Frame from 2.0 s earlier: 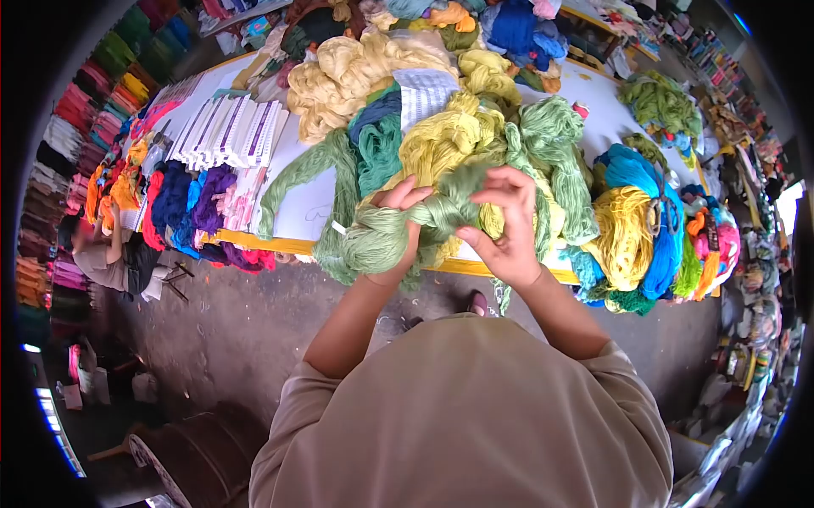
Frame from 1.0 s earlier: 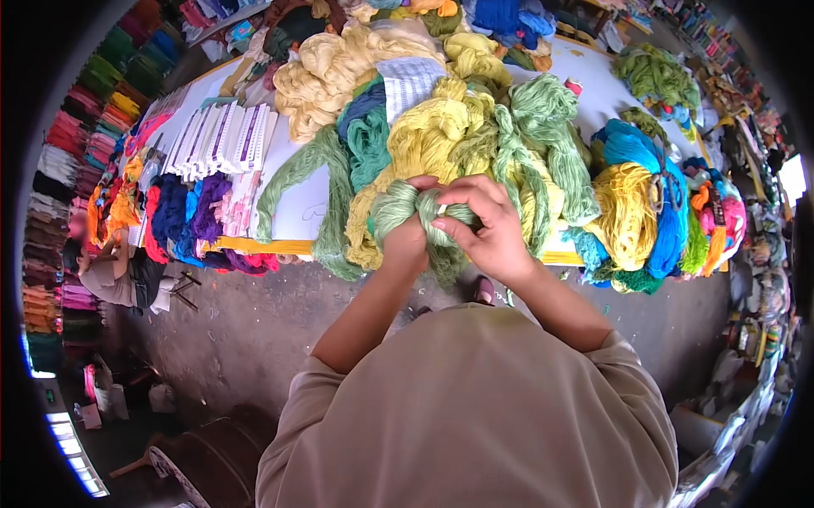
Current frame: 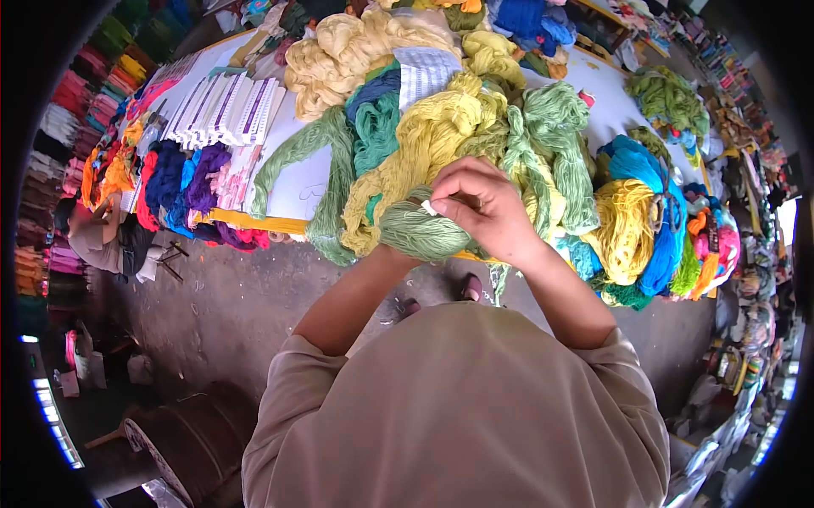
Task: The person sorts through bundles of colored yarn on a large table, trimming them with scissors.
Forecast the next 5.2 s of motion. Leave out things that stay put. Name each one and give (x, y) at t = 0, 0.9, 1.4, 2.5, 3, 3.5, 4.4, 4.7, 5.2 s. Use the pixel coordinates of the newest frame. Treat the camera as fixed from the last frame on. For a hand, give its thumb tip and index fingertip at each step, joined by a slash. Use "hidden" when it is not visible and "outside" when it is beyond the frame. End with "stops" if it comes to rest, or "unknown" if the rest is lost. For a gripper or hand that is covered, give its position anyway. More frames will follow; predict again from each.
light green yarn skein: (420, 229) (428, 204) (427, 204) (449, 209) (449, 220) (502, 270) (535, 322) (508, 306) (502, 342)
small white tag: (429, 207) hidden hidden (523, 204) (581, 303) hidden hidden hidden hidden
left hand: (466, 217)/(471, 200) (440, 193)/(451, 186) (433, 201)/(448, 182) (457, 202)/(456, 198) (450, 214)/(448, 202) (500, 272)/(499, 261) (479, 312)/(479, 306) (432, 293)/(425, 276) (465, 304)/(489, 274)
right hand: (445, 202)/(443, 193) (480, 200)/(485, 196) (471, 212)/(473, 203) (522, 203)/(519, 203) (588, 312)/(588, 303) (525, 308)/(524, 288) (647, 323)/(641, 328) (690, 283)/(678, 265) (574, 386)/(562, 371)

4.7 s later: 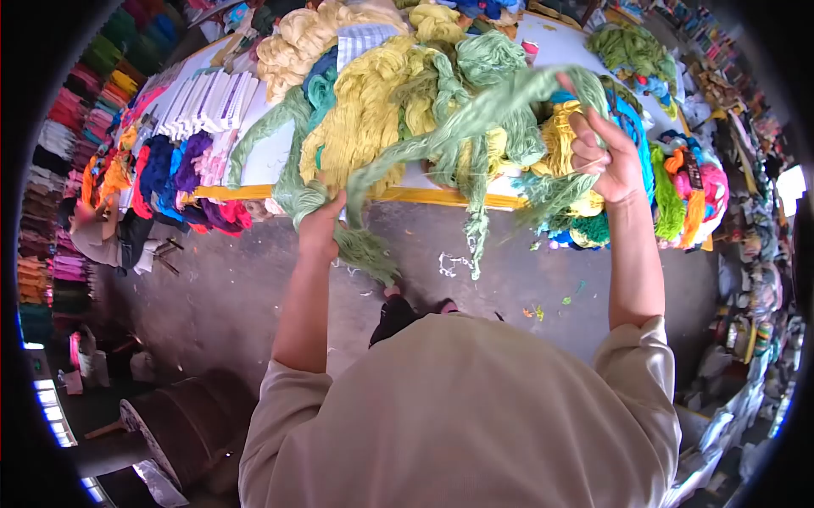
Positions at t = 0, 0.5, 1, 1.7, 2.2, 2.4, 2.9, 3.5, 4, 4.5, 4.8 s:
light green yarn skein: (382, 171) (386, 215) (407, 93) (261, 129) (349, 91) (363, 81) (377, 106) (370, 85) (378, 64) (397, 88) (401, 103)
light green yarn skein: (450, 95) (450, 95) (450, 95) (450, 95) (450, 95) (448, 75) (427, 82) (400, 57) (435, 64) (446, 79) (462, 93)
left hand: (336, 190)/(335, 181) (343, 175)/(371, 154) outside unknown
right hand: (591, 112)/(564, 95) (493, 276)/(478, 261) (486, 191)/(482, 188) (471, 182)/(475, 167) (453, 89)/(455, 76) (454, 73)/(459, 59) (455, 102)/(461, 89) (417, 66)/(422, 50) (459, 57)/(461, 53) (466, 92)/(471, 75) (490, 87)/(482, 79)

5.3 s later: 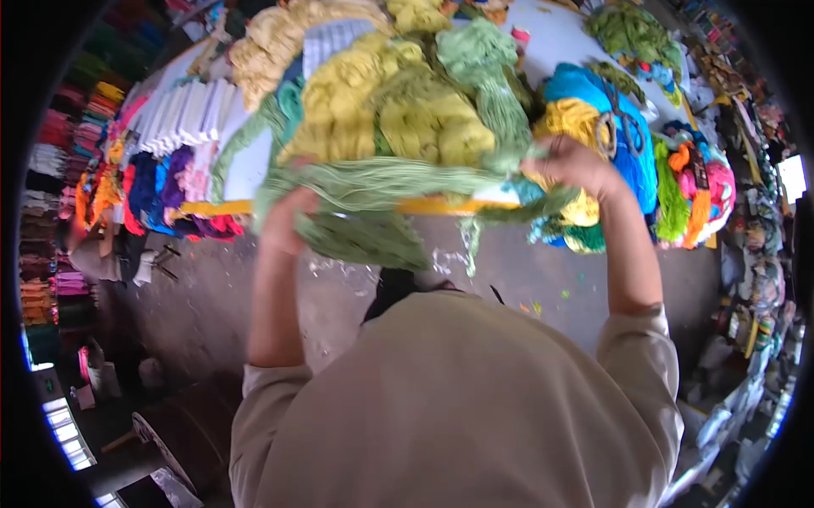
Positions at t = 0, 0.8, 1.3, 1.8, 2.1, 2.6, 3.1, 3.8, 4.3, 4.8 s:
light green yarn skein: (343, 232) (312, 291) (277, 383) (201, 412) (144, 397) (99, 354) (179, 349) (434, 360) (457, 370) (424, 356)
light green yarn skein: (413, 182) (368, 240) (322, 187) (265, 398) (154, 278) hidden hidden hidden hidden hidden
thin light green yarn skein: (471, 241) (471, 241) (471, 241) (471, 241) (471, 241) (471, 241) (471, 241) (471, 241) (459, 239) (433, 270)
left hand: (315, 188)/(309, 158) (288, 249)/(310, 240) (229, 344)/(276, 339) (125, 421)/(114, 372) unknown
right hand: (525, 160)/(521, 154) (336, 303)/(306, 253) (213, 433)/(136, 322) (346, 451)/(309, 423) (250, 371)/(238, 347) (219, 311)/(214, 288) outside (488, 290)/(491, 289) (471, 259)/(471, 256) (462, 266)/(453, 265)

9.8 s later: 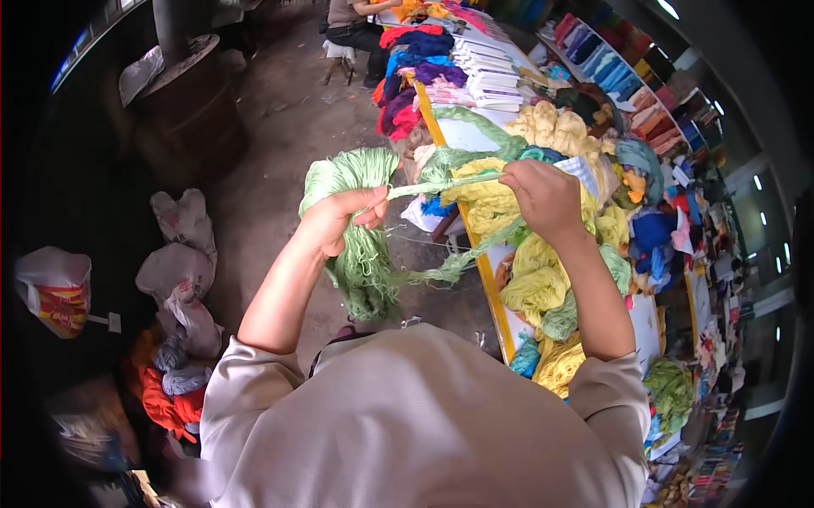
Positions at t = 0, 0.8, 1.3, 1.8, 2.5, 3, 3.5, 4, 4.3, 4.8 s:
light green yarn skein: (354, 216) (401, 221) (391, 209) (369, 219) (359, 163) (358, 138) (411, 135) (416, 112) (435, 90) (421, 73)
thin light green yarn skein: (477, 210) (462, 204) (457, 200) (458, 213) (441, 153) (415, 128) (501, 178) hidden hidden hidden
thick light green yarn bundle: (598, 282) (598, 282) (598, 282) (598, 282) (598, 282) (598, 282) (598, 282) (609, 260) (637, 201) (510, 102)
left hand: (382, 187)/(390, 202) (446, 212)/(432, 164) (433, 194)/(423, 156) (397, 206)/(407, 174) (365, 127)/(399, 127) outside (389, 11)/(413, 12) (380, 33)/(388, 35) (419, 37)/(425, 42) (416, 62)/(419, 69)
right hand: (504, 174)/(514, 173) (446, 208)/(457, 188) (462, 198)/(461, 178) (490, 195)/(491, 190) (423, 95)/(424, 93) (429, 192)/(435, 191) (523, 266)/(542, 260) (600, 288)/(613, 286) (666, 204)/(674, 204) (546, 98)/(546, 101)

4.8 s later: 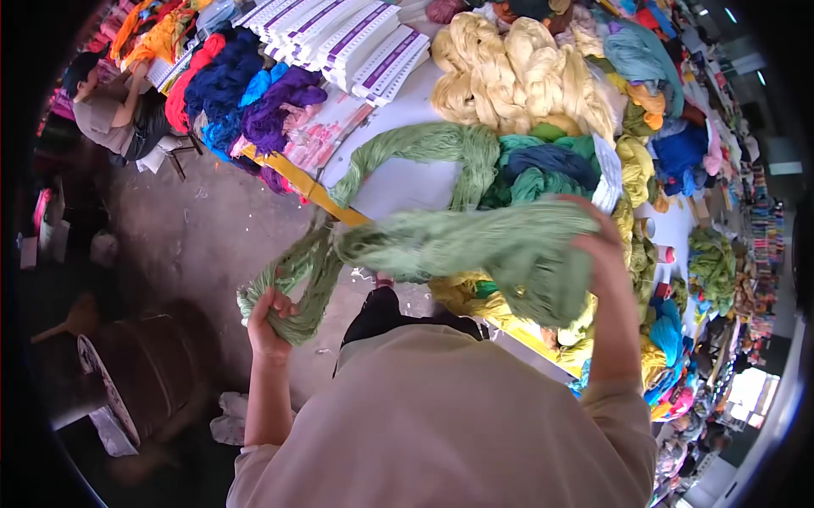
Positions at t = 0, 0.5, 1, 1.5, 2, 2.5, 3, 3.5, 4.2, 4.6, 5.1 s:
light green yarn skein: (293, 286) (317, 276) (407, 218) (435, 145) (424, 141) (440, 157) (462, 168) stops
thick light green yarn bundle: (496, 254) (415, 153) (415, 153) (415, 153) (415, 153) (415, 153) (415, 153) hidden hidden hidden hidden
left hand: (268, 290)/(278, 273) (321, 287)/(343, 274) (333, 220)/(355, 201) (407, 138)/(413, 111) (364, 159)/(357, 154) (411, 158)/(424, 121) (412, 179)/(425, 135) (576, 261)/(587, 226) (591, 272)/(601, 246) (586, 270)/(594, 247) (583, 273)/(598, 243)
right hand: (580, 238)/(568, 201) (343, 287)/(298, 221) (463, 249)/(444, 223) (465, 175)/(476, 168) (464, 166)/(467, 164) (462, 180)/(475, 170) (586, 243)/(605, 227) (699, 401)/(712, 402) (671, 270)/(680, 259) (626, 254)/(632, 241) (633, 233)/(634, 206)

